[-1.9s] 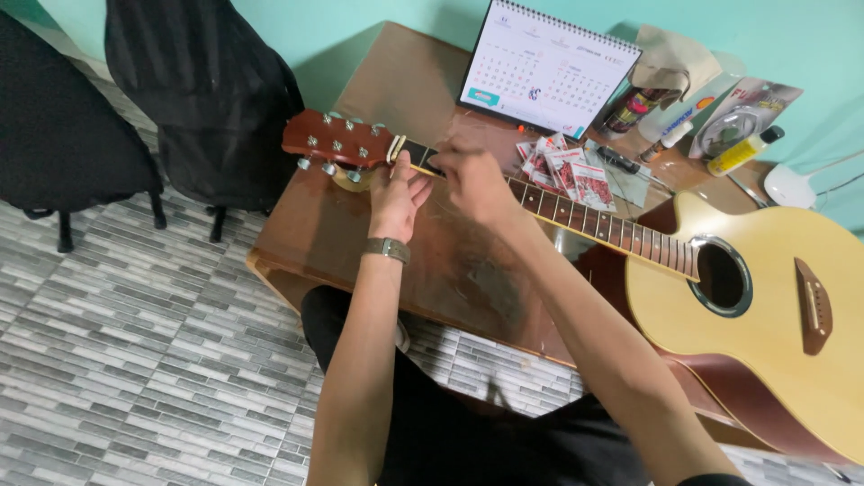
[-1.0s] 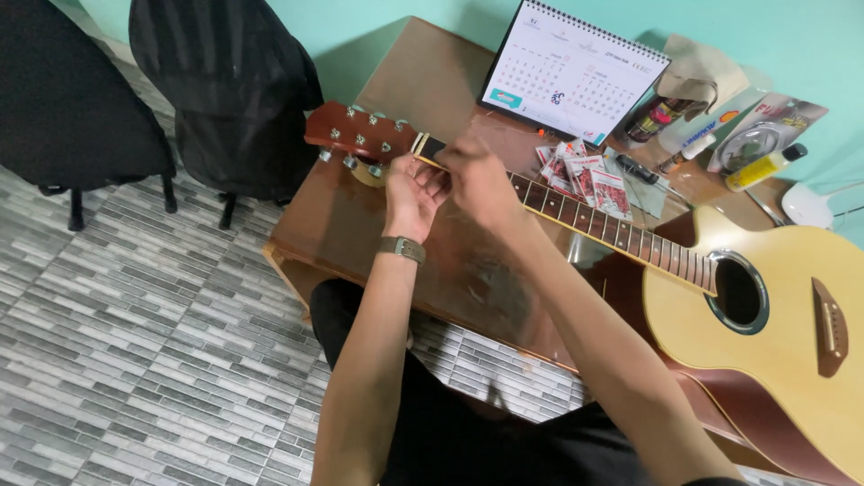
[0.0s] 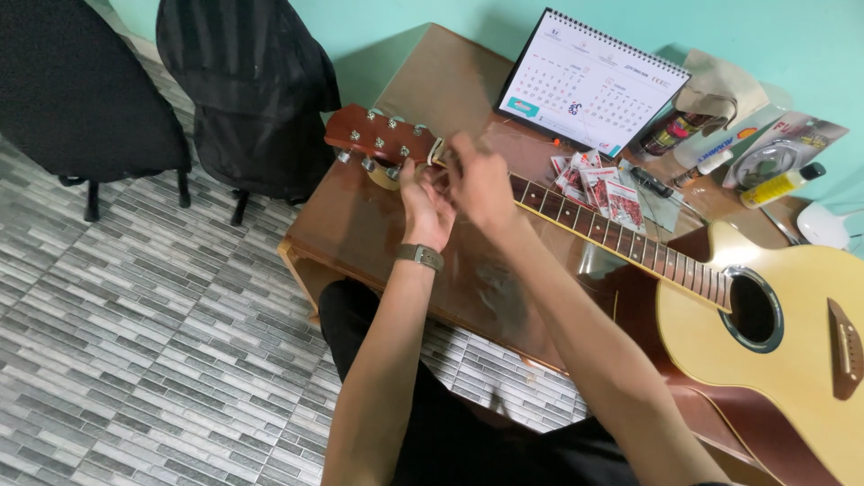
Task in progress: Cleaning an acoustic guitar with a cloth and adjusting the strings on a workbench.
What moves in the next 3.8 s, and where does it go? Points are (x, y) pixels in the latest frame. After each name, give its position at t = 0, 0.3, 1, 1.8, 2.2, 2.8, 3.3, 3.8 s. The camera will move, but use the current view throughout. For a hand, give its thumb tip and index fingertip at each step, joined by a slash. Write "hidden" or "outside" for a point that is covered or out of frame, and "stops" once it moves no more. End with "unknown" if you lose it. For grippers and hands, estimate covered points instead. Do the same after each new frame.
small beige cloth: hidden hidden hidden hidden (466, 154) (492, 173) (531, 176) hidden
left hand: (409, 161)/(440, 163) (406, 164)/(440, 174) (424, 160)/(452, 163) (420, 157)/(446, 160) (411, 156)/(433, 166) (424, 129)/(458, 147) (454, 150)/(442, 156) (416, 150)/(433, 164)
right hand: (449, 160)/(448, 149) (450, 149)/(451, 143) (473, 154)/(465, 153) (458, 164)/(448, 162) (463, 173)/(463, 171) (506, 183)/(493, 185) (542, 186)/(530, 182) (500, 159)/(488, 155)

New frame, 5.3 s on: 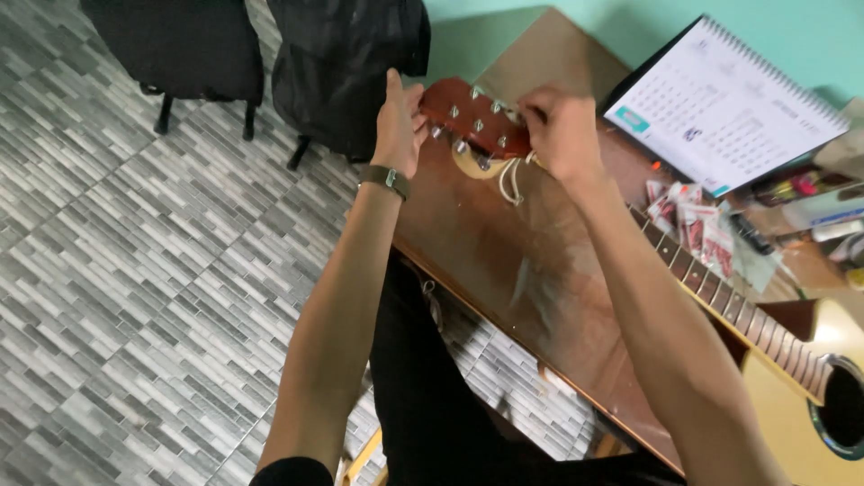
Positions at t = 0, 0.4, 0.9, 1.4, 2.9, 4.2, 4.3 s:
acoustic guitar: (805, 370) (799, 360) (791, 357) (778, 344) (804, 355) (794, 354) (791, 351)
small beige cloth: (513, 112) (479, 111) (456, 109) hidden (539, 135) (485, 132) (463, 129)
left hand: (392, 74)/(421, 89) (389, 81)/(422, 89) (381, 82)/(420, 87) (362, 109)/(411, 112) (417, 96)/(417, 98) stops
right hand: (531, 110)/(522, 113) (483, 108)/(473, 111) (474, 108)/(465, 108) (415, 123)/(425, 125) (542, 133)/(542, 137) (481, 146)/(481, 156) (467, 130)/(469, 144)

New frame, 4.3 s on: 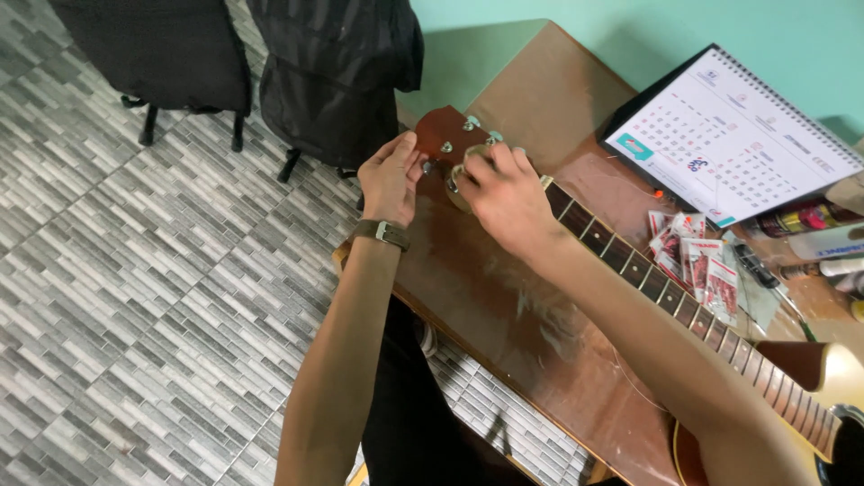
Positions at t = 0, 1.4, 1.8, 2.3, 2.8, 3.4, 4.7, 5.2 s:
acoustic guitar: (814, 423) (809, 411) (787, 386) (799, 392) (835, 425) (837, 429) stops
small beige cloth: (462, 170) hidden (407, 138) (462, 111) (552, 171) (524, 161) (473, 129) (447, 106)
left hand: (414, 132)/(413, 133) (335, 139)/(385, 143) (394, 132)/(391, 135) (415, 132)/(418, 133) (413, 131)/(410, 143) stops
right hand: (467, 172)/(468, 184) (414, 158)/(418, 153) (408, 122)/(429, 149) (462, 106)/(461, 108) (552, 167)/(547, 165) (528, 185)/(532, 188) (483, 134)/(479, 135) (458, 104)/(450, 104)

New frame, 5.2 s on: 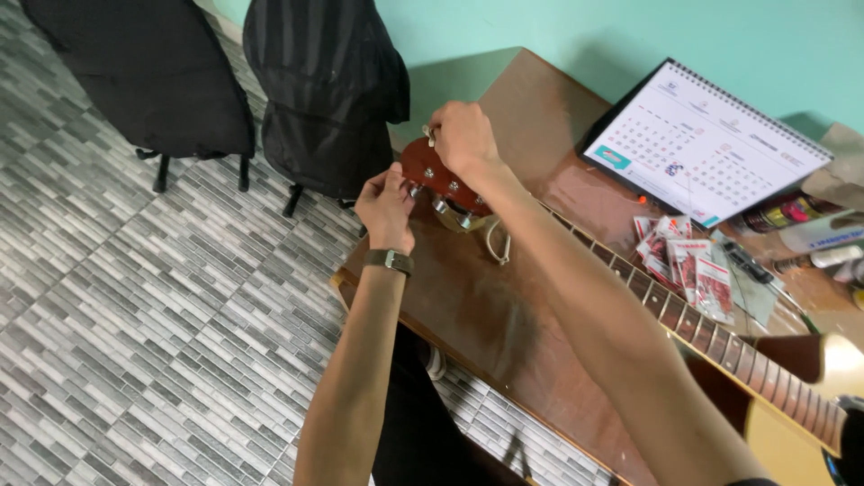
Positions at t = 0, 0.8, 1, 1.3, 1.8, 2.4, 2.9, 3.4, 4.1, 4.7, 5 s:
acoustic guitar: (823, 418) (848, 426) (839, 429) (861, 439) outside outside (855, 428) (854, 431) (837, 429) (829, 422) (829, 422)
small beige cloth: (431, 135) (432, 155) (511, 187) (517, 201) (524, 203) (519, 200) (525, 204) (544, 187) (544, 186) (500, 187) (498, 186)
left hand: (396, 165)/(398, 174) (395, 164)/(399, 175) (405, 165)/(402, 168) (406, 167)/(402, 169) (404, 166)/(400, 169) (403, 167)/(401, 168) (404, 165)/(400, 170) (404, 164)/(402, 170) (405, 164)/(402, 169) (501, 248)/(492, 239) (529, 229)/(520, 216)
right hand: (441, 132)/(433, 133) (445, 162)/(429, 150) (523, 187)/(510, 182) (525, 205)/(528, 211) (542, 220)/(538, 225) (528, 211)/(516, 215) (538, 211)/(529, 208) (536, 187)/(542, 177) (550, 184)/(536, 174) (509, 212)/(503, 212) (506, 188)/(495, 181)

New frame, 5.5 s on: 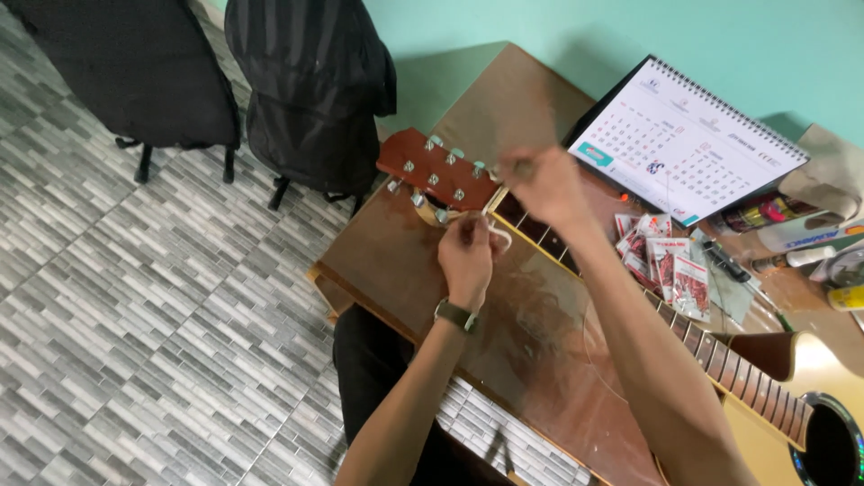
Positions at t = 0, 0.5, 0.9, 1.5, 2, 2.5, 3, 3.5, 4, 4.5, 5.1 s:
acoustic guitar: (791, 416) (794, 414) (804, 421) (834, 449) (836, 458) (858, 461) (841, 456) (834, 457) (819, 446) (811, 449) (809, 445)
small beige cloth: (499, 170) (500, 172) (499, 195) (515, 198) (549, 210) (513, 193) (596, 242) (579, 231) (561, 220) (565, 242) (570, 241)
left hand: (485, 220)/(488, 222) (507, 224)/(491, 211) (476, 212)/(483, 222) (471, 191)/(504, 202) (464, 203)/(480, 217) (470, 203)/(487, 215) (496, 200)/(502, 213) (501, 203)/(508, 209) (500, 196)/(503, 203) (498, 198)/(481, 201) (496, 199)/(486, 204)
right hand: (502, 177)/(496, 168) (485, 177)/(486, 179) (502, 211)/(496, 205) (499, 241)/(505, 210) (513, 247)/(542, 215) (483, 229)/(515, 193) (547, 277)/(590, 245) (527, 248)/(564, 221) (496, 265)/(544, 233) (540, 260)/(575, 233) (540, 269)/(572, 239)

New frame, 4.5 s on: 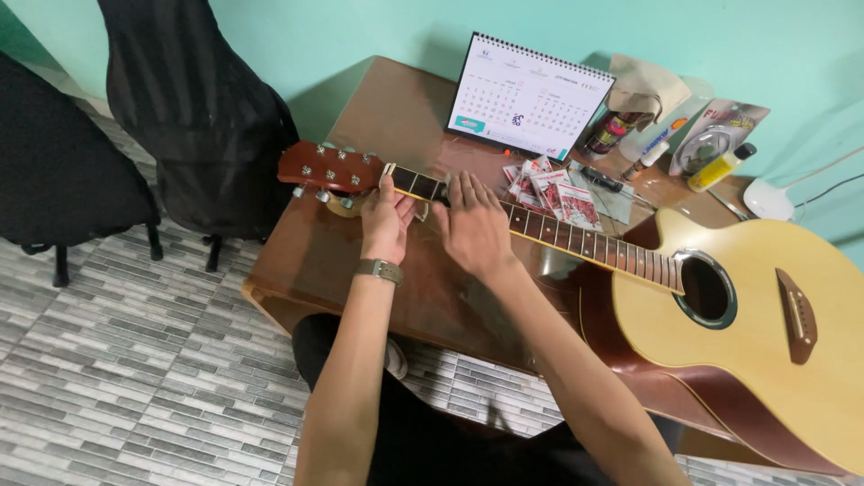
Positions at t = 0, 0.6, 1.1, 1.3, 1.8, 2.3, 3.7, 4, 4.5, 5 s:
small beige cloth: (447, 185) (449, 182) (451, 185) (454, 187) (458, 180) (453, 183) (466, 187) (477, 184) (474, 193) (470, 193)
right hand: (431, 205)/(453, 176) (432, 212)/(452, 182) (431, 223)/(454, 188) (434, 211)/(459, 179) (422, 225)/(454, 188) (420, 214)/(455, 184) (474, 221)/(469, 193) (465, 215)/(478, 191) (433, 224)/(475, 193) (470, 217)/(474, 193)

